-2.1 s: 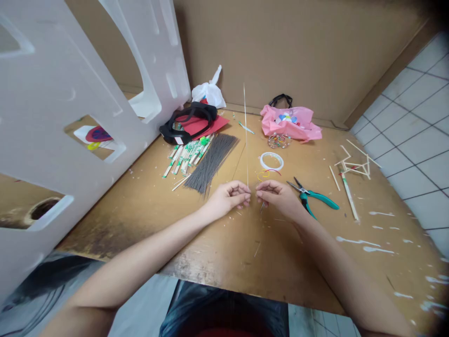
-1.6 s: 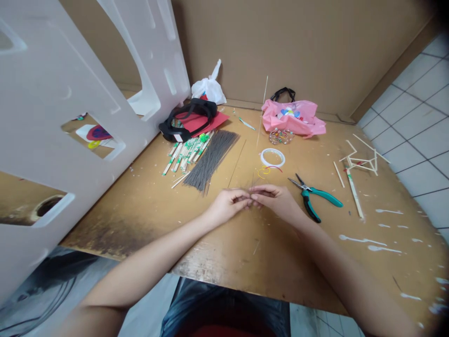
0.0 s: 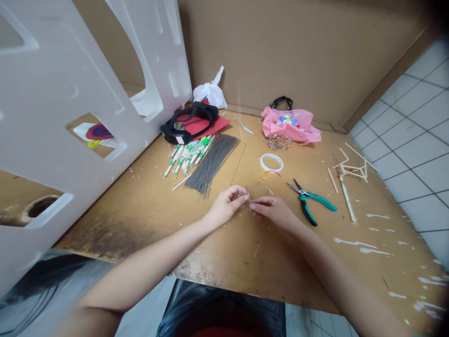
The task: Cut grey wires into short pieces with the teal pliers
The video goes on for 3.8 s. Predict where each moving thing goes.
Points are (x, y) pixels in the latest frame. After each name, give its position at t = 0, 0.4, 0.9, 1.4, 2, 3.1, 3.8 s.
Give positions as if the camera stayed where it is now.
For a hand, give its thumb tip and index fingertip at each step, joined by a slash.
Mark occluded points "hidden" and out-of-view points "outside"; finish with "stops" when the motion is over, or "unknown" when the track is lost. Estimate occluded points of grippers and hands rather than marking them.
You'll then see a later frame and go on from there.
teal-handled pliers: (307, 198) (305, 197) (312, 191) (286, 209) (279, 211) (275, 213) (277, 214)
long grey wire: (269, 191) (252, 149) (263, 158) (267, 163) (264, 190) (263, 194) (280, 166)
short grey wire piece: (247, 190) (249, 199) (251, 204) (251, 211) (251, 219) (250, 223) (252, 223)
left hand: (252, 197)/(248, 198) (254, 199)/(250, 198) (256, 204)/(254, 202) (258, 208)/(256, 205) (260, 214)/(259, 214) (261, 218)/(259, 217) (261, 220)/(257, 219)
right hand: (251, 205)/(248, 207) (307, 215)/(313, 194) (317, 204)/(314, 190) (292, 223)/(284, 219) (285, 223)/(280, 224) (282, 224)/(281, 228) (282, 226)/(284, 225)

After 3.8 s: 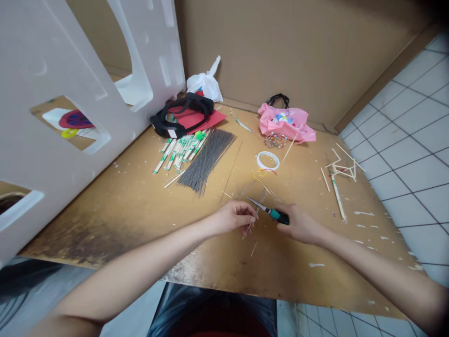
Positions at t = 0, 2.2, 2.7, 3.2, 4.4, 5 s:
teal-handled pliers: (275, 214) hidden (292, 217) (278, 212) (274, 211) (273, 216)
long grey wire: (280, 166) hidden (264, 166) (259, 203) (258, 208) (258, 210)
short grey wire piece: (250, 224) hidden (254, 209) (253, 219) (252, 222) (251, 225)
left hand: (261, 220)/(255, 219) (250, 208)/(250, 211) (259, 213)/(255, 211) (260, 220)/(258, 219) (260, 222)/(259, 221) (260, 226)/(258, 224)

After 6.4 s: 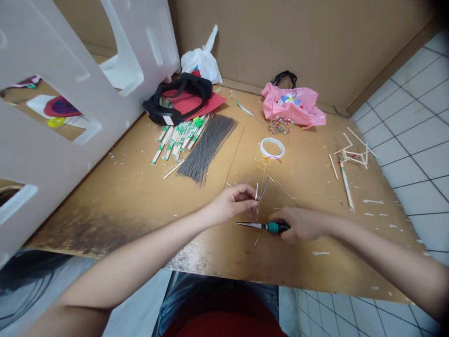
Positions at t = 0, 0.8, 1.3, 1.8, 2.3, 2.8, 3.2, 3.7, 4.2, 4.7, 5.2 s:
teal-handled pliers: (272, 227) (281, 244) (300, 235) (292, 211) (287, 209) (283, 208) (283, 208) (283, 208) (286, 208) (316, 191) (336, 193)
long grey wire: (257, 190) (250, 183) (248, 180) (264, 184) (265, 204) (265, 205) (265, 204) (265, 205) hidden hidden hidden
short grey wire piece: (255, 201) hidden hidden (256, 209) (257, 219) (257, 221) (257, 222) (257, 222) (258, 228) (252, 204) hidden
left hand: (262, 204)/(257, 201) (255, 197)/(252, 197) (257, 203)/(254, 202) (263, 212)/(257, 209) (265, 223)/(262, 219) (265, 224)/(263, 221) (264, 223)/(263, 219) (264, 224)/(262, 221) (266, 235)/(263, 231) (260, 207)/(254, 204) (266, 183)/(261, 182)
right hand: (286, 239)/(283, 236) (299, 258)/(292, 256) (310, 250)/(298, 247) (296, 222)/(289, 222) (293, 222)/(284, 224) (290, 222)/(285, 227) (289, 220)/(287, 227) (289, 222)/(288, 225) (292, 219)/(291, 217) (324, 196)/(302, 190) (341, 203)/(318, 192)

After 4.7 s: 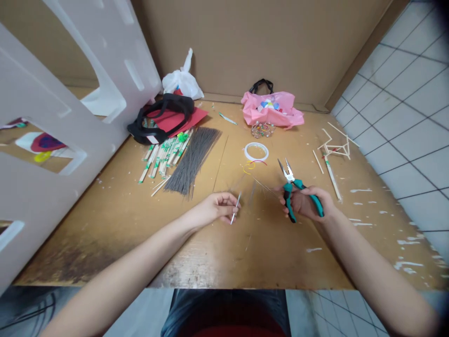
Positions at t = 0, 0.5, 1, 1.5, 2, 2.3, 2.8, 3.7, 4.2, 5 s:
teal-handled pliers: (295, 187) (313, 187) (314, 187) (304, 184) (297, 185) (298, 184) (298, 182) (299, 185) stops
long grey wire: (220, 162) (220, 162) (220, 162) (220, 162) (220, 162) (220, 162) (220, 162) (220, 162) (220, 159) (276, 132)
left hand: (242, 210)/(239, 208) (250, 186)/(245, 186) (207, 181)/(206, 182) (205, 181)/(208, 183) (237, 183)/(237, 185) (235, 185)/(234, 186) (244, 190)/(244, 191) (220, 175)/(216, 177) (216, 179)/(215, 181) (259, 201)/(259, 200)
right hand: (303, 191)/(283, 188) (320, 196)/(298, 188) (318, 194)/(296, 189) (300, 192)/(300, 178) (295, 191)/(298, 180) (297, 190)/(299, 180) (291, 188)/(293, 179) (265, 194)/(266, 194) (266, 193)/(264, 194) (256, 207)/(252, 209)

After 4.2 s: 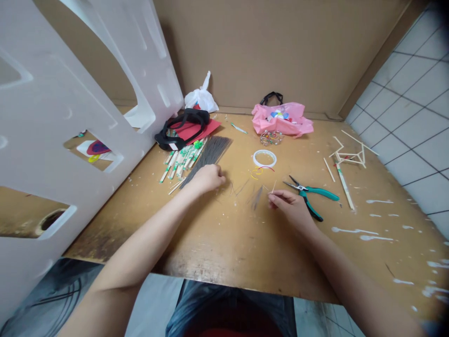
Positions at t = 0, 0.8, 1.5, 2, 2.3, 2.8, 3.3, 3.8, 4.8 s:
teal-handled pliers: (307, 192) (307, 192) (307, 192) (300, 192) (307, 193) (320, 189) (269, 206) (280, 209) (271, 208)
long grey wire: (229, 165) (271, 142) (263, 175) (249, 144) (257, 153) (248, 158) (224, 159) (221, 171) (233, 187)
left hand: (224, 183)/(224, 185) (262, 204)/(263, 203) (261, 205)/(262, 206) (260, 198)/(257, 196) (263, 203)/(259, 200) (259, 201)/(255, 198) (244, 201)/(242, 199) (242, 202)/(242, 201) (249, 217)/(249, 216)
right hand: (269, 196)/(268, 198) (260, 210)/(257, 212) (260, 209)/(258, 213) (295, 202)/(296, 192) (314, 211)/(312, 188) (326, 204)/(310, 189) (296, 220)/(264, 209) (284, 227)/(268, 210) (279, 222)/(263, 213)

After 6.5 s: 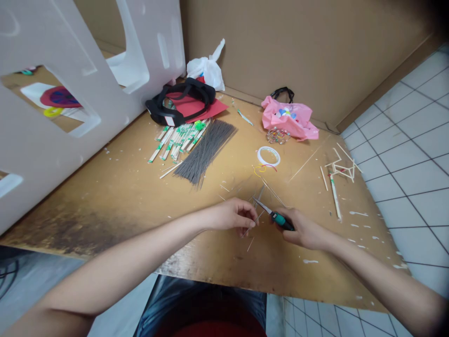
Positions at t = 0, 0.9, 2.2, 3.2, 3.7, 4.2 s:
teal-handled pliers: (279, 219) (276, 212) (266, 239) (290, 238) (286, 222) (282, 207)
long grey wire: (297, 172) (289, 166) (268, 173) (252, 191) (268, 178) (268, 174)
left hand: (260, 227)/(257, 224) (253, 220)/(253, 220) (262, 214)/(259, 211) (253, 202)/(250, 200) (262, 215)/(256, 212) (251, 201)/(251, 203)
right hand: (285, 233)/(279, 228) (274, 219)/(278, 220) (269, 254)/(275, 252) (295, 250)/(287, 249) unknown

